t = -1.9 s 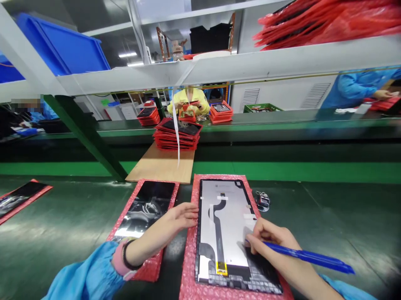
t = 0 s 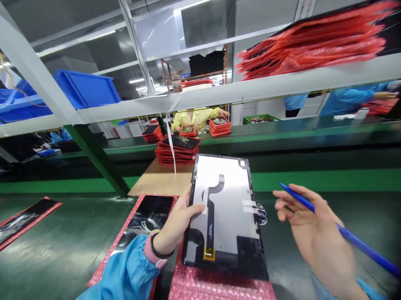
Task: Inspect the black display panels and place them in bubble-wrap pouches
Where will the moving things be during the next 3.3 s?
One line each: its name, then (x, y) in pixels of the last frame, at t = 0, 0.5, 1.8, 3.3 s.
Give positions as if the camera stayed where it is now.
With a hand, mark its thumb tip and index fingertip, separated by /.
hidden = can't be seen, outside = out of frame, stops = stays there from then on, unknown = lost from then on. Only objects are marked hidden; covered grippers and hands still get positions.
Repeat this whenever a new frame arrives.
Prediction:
blue pen: (338, 228) (280, 191) (297, 221) (274, 218)
black display panel: (223, 213) (243, 169) (252, 182) (198, 186)
left hand: (208, 204)/(204, 183) (214, 190)/(220, 180) (192, 168)/(190, 170) (158, 168)/(159, 169)
right hand: (317, 195)/(294, 188) (272, 178)/(247, 167) (266, 210)/(252, 202) (238, 196)/(229, 200)

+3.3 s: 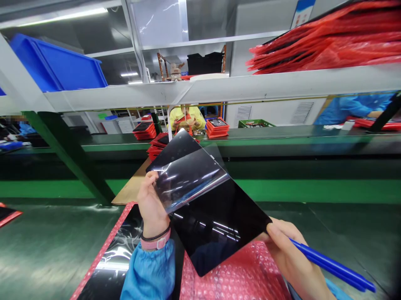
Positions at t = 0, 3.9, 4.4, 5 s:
blue pen: (329, 264) hidden hidden (276, 216)
black display panel: (207, 203) hidden (213, 253) (241, 282)
left hand: (154, 177)/(156, 178) (197, 192)/(207, 172) (201, 189)/(208, 172) (176, 241)/(178, 220)

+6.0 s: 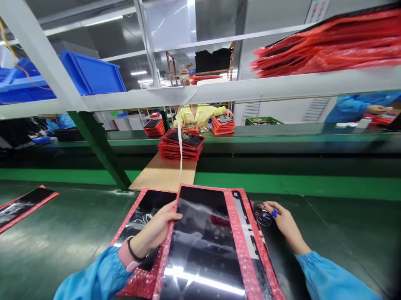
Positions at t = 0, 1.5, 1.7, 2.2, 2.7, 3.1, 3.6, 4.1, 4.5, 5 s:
blue pen: hidden (285, 259) (297, 255) (301, 248) (340, 231) (306, 202) (300, 210) (315, 223) (270, 211) (278, 218)
black display panel: (202, 243) (140, 222) stops
red bubble-wrap pouch: (210, 245) (138, 227) stops
black display panel: (247, 225) (247, 225) (247, 225) (230, 239) (217, 189) (244, 187) (246, 184) (255, 186) (222, 169) (217, 175)
left hand: (185, 217)/(189, 201) (193, 231)/(196, 212) (196, 233)/(200, 213) (211, 216)/(211, 208) (203, 182)/(203, 178) (223, 195)/(240, 189) (240, 212)/(253, 221) (196, 166)/(196, 167) (178, 170)/(181, 168) (169, 168)/(172, 168)

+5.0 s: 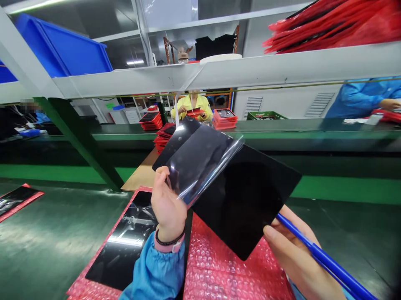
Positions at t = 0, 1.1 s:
black display panel: (226, 183) (223, 226)
left hand: (163, 173)/(167, 173) (178, 175)/(187, 185)
right hand: (266, 222)/(258, 196) (267, 217)/(255, 212)

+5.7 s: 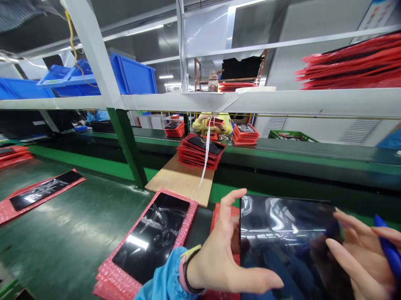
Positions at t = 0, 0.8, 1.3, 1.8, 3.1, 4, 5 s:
blue pen: (388, 246) (323, 256) (355, 279) outside outside outside outside
black display panel: (291, 248) (251, 283) (253, 289) (246, 284) (157, 236) (166, 231) (166, 231)
red bubble-wrap pouch: (226, 229) (226, 229) (226, 229) outside (158, 255) (161, 239) (161, 239)
black display panel: hidden hidden hidden hidden (264, 293) (267, 293) (271, 219)
left hand: (284, 289)/(247, 190) (230, 227)/(227, 219) (223, 228)/(212, 232) (230, 238)/(220, 230) (179, 221)/(182, 212) (240, 249)/(241, 254) (258, 198)/(253, 188)
right hand: (322, 239)/(373, 229) (300, 239)/(296, 237) (322, 246)/(315, 239) (281, 274)/(274, 259) outside outside (331, 239)/(321, 238)

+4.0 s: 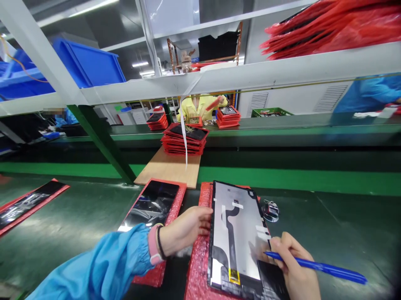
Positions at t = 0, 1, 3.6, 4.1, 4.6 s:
blue pen: (316, 266) (356, 226) (299, 208) (292, 217) (309, 227)
black display panel: (241, 239) (241, 184) (226, 163) (224, 165) (216, 190)
left hand: (217, 212)/(218, 216) (223, 167)/(223, 161) (179, 160)/(182, 160) (172, 159)/(175, 159) (170, 159)/(172, 162)
right hand: (274, 237)/(287, 263) (280, 187)/(275, 189) (266, 187)/(266, 162) (251, 202)/(251, 171) (262, 208)/(255, 197)

